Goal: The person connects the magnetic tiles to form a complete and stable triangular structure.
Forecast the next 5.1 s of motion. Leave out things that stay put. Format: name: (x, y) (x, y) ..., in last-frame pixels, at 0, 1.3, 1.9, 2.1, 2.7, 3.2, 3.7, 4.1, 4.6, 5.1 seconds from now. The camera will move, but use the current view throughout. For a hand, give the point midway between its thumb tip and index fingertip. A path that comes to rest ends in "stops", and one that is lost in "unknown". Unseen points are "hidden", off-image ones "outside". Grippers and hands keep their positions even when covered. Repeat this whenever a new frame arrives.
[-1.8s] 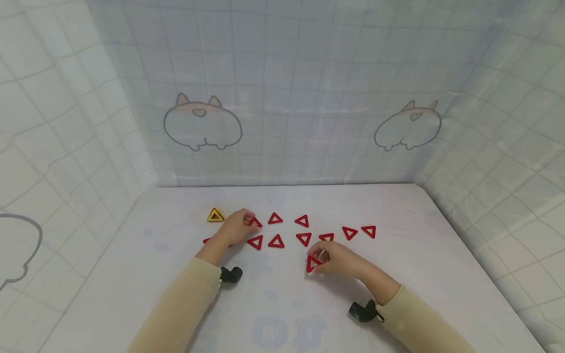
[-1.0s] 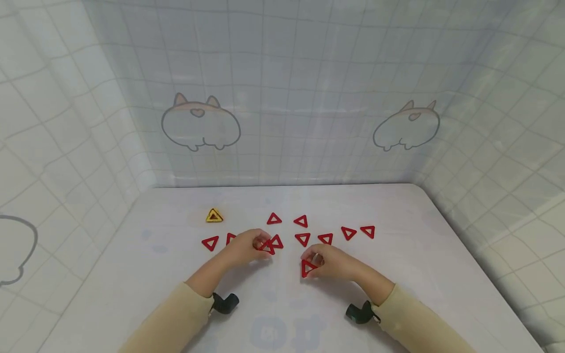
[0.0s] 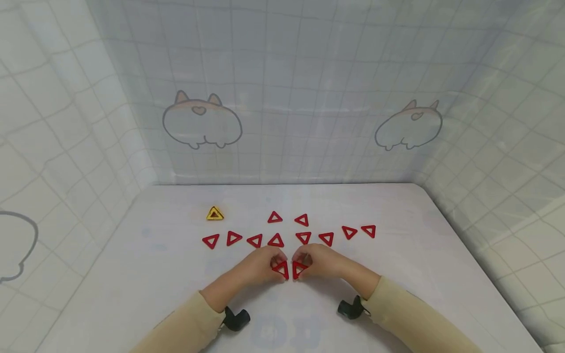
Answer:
red triangular magnetic tile: (275, 218) (275, 218) (275, 218) (275, 218) (275, 218) (275, 218) (274, 220) (269, 231) (268, 255) (274, 271)
left hand: (278, 273) (278, 275) (277, 265) (275, 250) (268, 216) (269, 218) (267, 222) (264, 232) (265, 259) (269, 277)

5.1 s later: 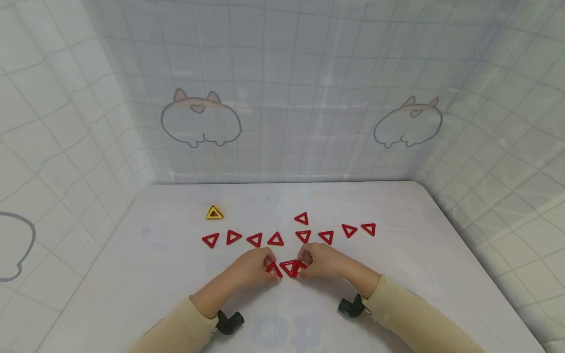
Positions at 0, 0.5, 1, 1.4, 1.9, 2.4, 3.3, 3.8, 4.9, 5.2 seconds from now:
left hand: (269, 275) (273, 279) (273, 279) (273, 277) (274, 274) (277, 270) (281, 268) stops
right hand: (291, 273) (291, 273) (291, 272) (291, 273) (290, 270) (288, 268) (286, 265) (300, 253) (357, 223) (361, 229)

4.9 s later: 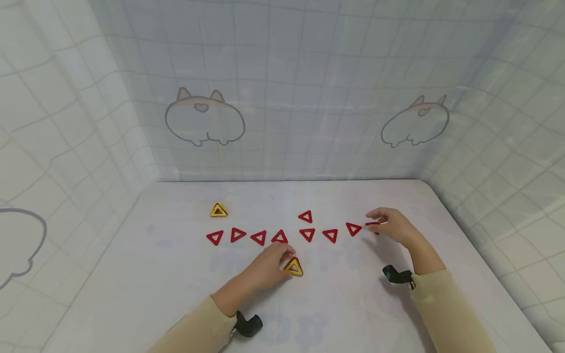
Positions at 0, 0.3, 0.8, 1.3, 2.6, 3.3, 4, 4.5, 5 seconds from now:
red triangular magnetic tile: (373, 227) (374, 227) (374, 228) (376, 230) (346, 251) (315, 257) (307, 262) (306, 265) (302, 264)
right hand: (361, 223) (364, 228) (365, 231) (366, 234) (334, 255) (303, 263) (294, 270) stops

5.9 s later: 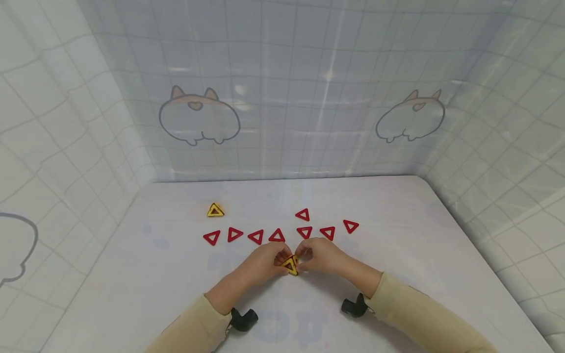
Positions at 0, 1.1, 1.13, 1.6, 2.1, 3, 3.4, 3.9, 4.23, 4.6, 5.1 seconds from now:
yellow and red magnetic tile pyramid: (291, 265) (294, 264) (294, 264) (285, 248) (268, 219) (258, 209) stops
red triangular magnetic tile: (350, 227) (350, 227) (350, 227) (350, 227) (350, 227) (351, 227) (350, 227) (351, 227) (351, 229) (351, 233) (351, 238)
left hand: (282, 268) (289, 265) (289, 265) (280, 247) (262, 217) (252, 204) (252, 205) (246, 204) (231, 214) (216, 230) (206, 239)
right hand: (288, 266) (308, 246) (310, 245) (331, 225) (340, 221) (339, 229) stops

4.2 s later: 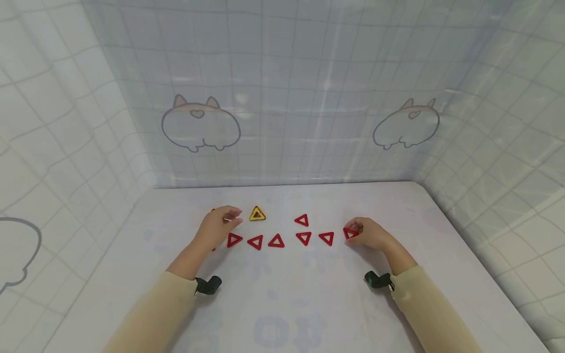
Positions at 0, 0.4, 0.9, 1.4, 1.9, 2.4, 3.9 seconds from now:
red triangular magnetic tile: (350, 233) (349, 237) (349, 242) (347, 245) (344, 250) (339, 253) (315, 263)
red triangular magnetic tile: (211, 242) (211, 242) (211, 242) (212, 243) (210, 248) (216, 255) (284, 266)
left hand: (232, 219) (216, 235) (207, 244) (207, 248) (205, 252) (213, 259) (282, 272)

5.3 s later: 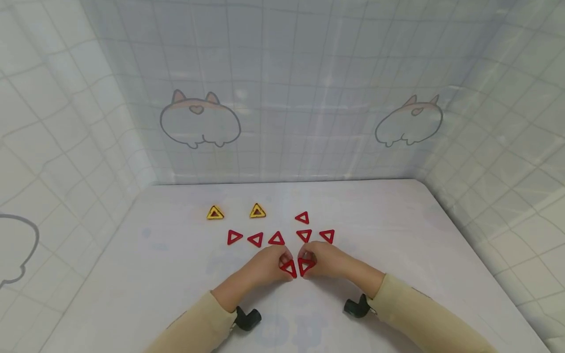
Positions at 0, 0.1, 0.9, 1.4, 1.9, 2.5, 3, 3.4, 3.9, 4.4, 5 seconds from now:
red triangular magnetic tile: (234, 236) (234, 236) (234, 236) (234, 236) (234, 236) (234, 236) (233, 241) (233, 243) (242, 255) (257, 267) (274, 274)
left hand: (285, 273) (285, 273) (287, 272) (268, 257) (228, 237) (224, 239) (223, 245) (224, 246) (234, 259) (250, 272) (267, 277)

